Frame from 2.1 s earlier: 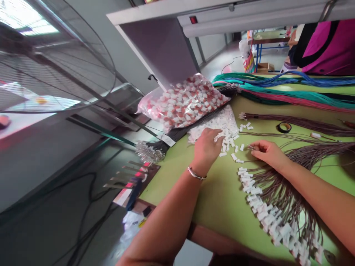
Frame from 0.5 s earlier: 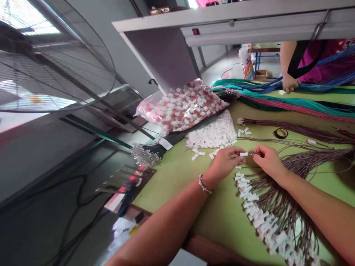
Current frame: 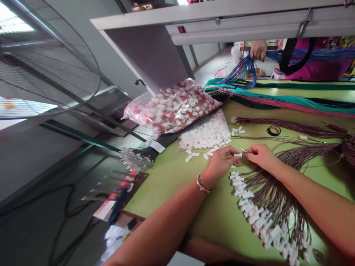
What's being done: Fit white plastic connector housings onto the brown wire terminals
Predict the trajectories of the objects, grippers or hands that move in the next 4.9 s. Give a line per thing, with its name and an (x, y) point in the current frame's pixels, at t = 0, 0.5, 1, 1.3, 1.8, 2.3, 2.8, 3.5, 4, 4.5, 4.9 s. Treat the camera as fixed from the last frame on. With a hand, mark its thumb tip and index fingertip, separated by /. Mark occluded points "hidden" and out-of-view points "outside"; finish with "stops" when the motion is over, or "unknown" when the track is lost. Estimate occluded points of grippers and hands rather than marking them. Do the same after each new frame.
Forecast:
left hand: (241, 157)/(239, 155) (239, 157)/(240, 157) (241, 159)/(243, 159) (243, 156)/(240, 155) (242, 156)/(238, 154) (244, 157)/(243, 157) (222, 159)/(223, 161) (230, 156)/(234, 157) (235, 152)/(235, 150) (240, 156)/(238, 150) (238, 157)/(238, 155)

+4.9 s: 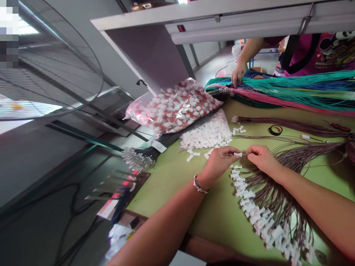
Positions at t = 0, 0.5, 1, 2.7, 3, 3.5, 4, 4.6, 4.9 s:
white connector housing: hidden hidden hidden hidden hidden (226, 153) (233, 155) (233, 158) (232, 154)
brown wire with terminals: hidden hidden hidden (240, 135) (246, 136) (246, 149) (244, 153) (241, 156) (248, 147)
right hand: (250, 157)/(248, 160) (249, 158)/(248, 159) (248, 158)/(249, 160) (239, 139)/(242, 137) (245, 139)/(248, 143) (245, 152)/(248, 155) (244, 157)/(245, 160) (241, 158)/(240, 159) (244, 150)/(246, 155)

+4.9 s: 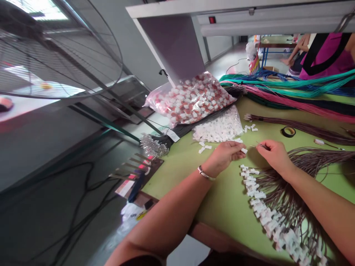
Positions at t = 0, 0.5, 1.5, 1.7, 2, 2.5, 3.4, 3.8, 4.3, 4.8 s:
white connector housing: (244, 151) (246, 148) (249, 152) (250, 154) (251, 156) hidden hidden hidden hidden hidden
white connector housing: hidden hidden hidden hidden hidden (241, 142) (248, 149) (245, 149) (246, 150) (250, 154)
brown wire with terminals: (261, 146) (259, 149) (260, 151) (258, 154) (259, 154) hidden hidden hidden hidden hidden
brown wire with terminals: hidden hidden hidden hidden hidden (261, 144) (259, 150) (260, 150) (260, 151) (261, 154)
left hand: (245, 146)/(245, 149) (246, 149)/(245, 147) (252, 153)/(247, 152) (254, 155)/(249, 154) (254, 158)/(250, 158) (242, 144)/(242, 146) (248, 147)/(248, 149) (250, 152)/(248, 149) (248, 153)/(249, 151) (252, 157)/(252, 154)
right hand: (257, 148)/(258, 153) (256, 150)/(257, 154) (257, 154)/(258, 160) (256, 156)/(256, 161) (256, 156)/(258, 160) (257, 148)/(255, 149) (258, 151)/(256, 155) (259, 153)/(257, 156) (259, 154)/(257, 157) (259, 156)/(258, 160)

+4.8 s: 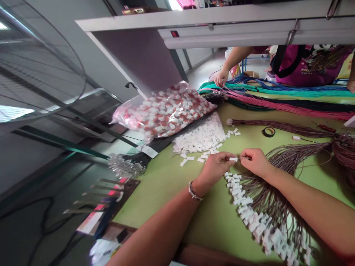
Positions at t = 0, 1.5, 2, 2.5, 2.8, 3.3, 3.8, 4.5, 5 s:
bundle of brown wires with white connectors: (270, 191) (270, 191) (270, 191) (270, 191) (270, 191) (270, 191) (274, 186) (283, 189) (276, 165)
white connector housing: hidden (217, 154) (230, 157) (236, 159) (234, 158) (239, 160) hidden hidden hidden
left hand: (235, 162)/(236, 159) (217, 157)/(221, 155) (230, 157)/(227, 155) (234, 162)/(237, 160) (233, 159)/(235, 158) (236, 163)/(237, 162) (250, 165)/(242, 168) (301, 200)/(277, 198) (281, 182)/(274, 184)
right hand: (242, 160)/(242, 164) (241, 157)/(241, 158) (242, 158)/(242, 161) (241, 159)/(242, 163) (243, 160)/(242, 162) (241, 161)/(241, 163) (291, 155)/(296, 164) (292, 237)/(285, 216) (307, 214)/(301, 196)

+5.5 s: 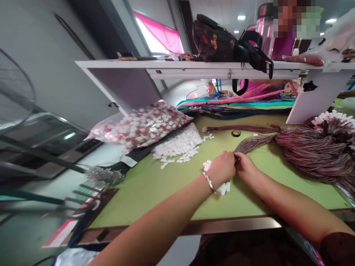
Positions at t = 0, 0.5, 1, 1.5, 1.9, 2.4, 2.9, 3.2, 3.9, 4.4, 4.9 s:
black tape roll: (236, 133) (236, 133) (232, 129) (233, 160) (235, 161) (236, 164) (231, 144) (229, 148) (233, 159) (224, 148) (229, 162)
left hand: (230, 165)/(232, 160) (220, 158)/(223, 160) (220, 160)/(223, 161) (228, 159)/(228, 162) (231, 161)/(229, 164) (227, 161)/(228, 162) (229, 161)/(228, 161) (227, 160)/(229, 156) stops
right hand: (230, 152)/(232, 155) (233, 151)/(233, 153) (232, 134)/(232, 134) (234, 165)/(236, 169) (238, 167)/(238, 170) (238, 167)/(239, 170) (226, 141)/(229, 145) (232, 138)/(234, 141) (233, 170)/(238, 173) (219, 141)/(226, 146) (229, 159)/(229, 163)

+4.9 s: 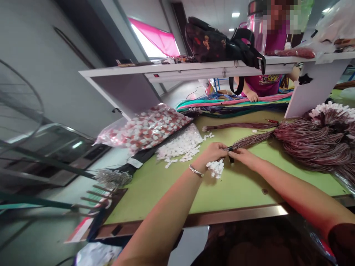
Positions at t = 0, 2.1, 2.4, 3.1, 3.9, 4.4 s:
bundle of brown wires with white connectors: (237, 145) (259, 171) (315, 132) (306, 139) stops
black tape roll: (231, 157) (248, 139) stops
small white label: (255, 131) (255, 131) (255, 131) (250, 126) (295, 58) hidden
left hand: (229, 154)/(229, 154) (253, 162)/(254, 166) (253, 125)/(253, 127) (252, 128)/(249, 128) (223, 140)/(225, 143) (202, 136)/(204, 140)
right hand: (229, 155)/(230, 158) (266, 170)/(259, 165) (317, 117)/(318, 127) (325, 124)/(324, 127) (301, 49)/(294, 54) unknown

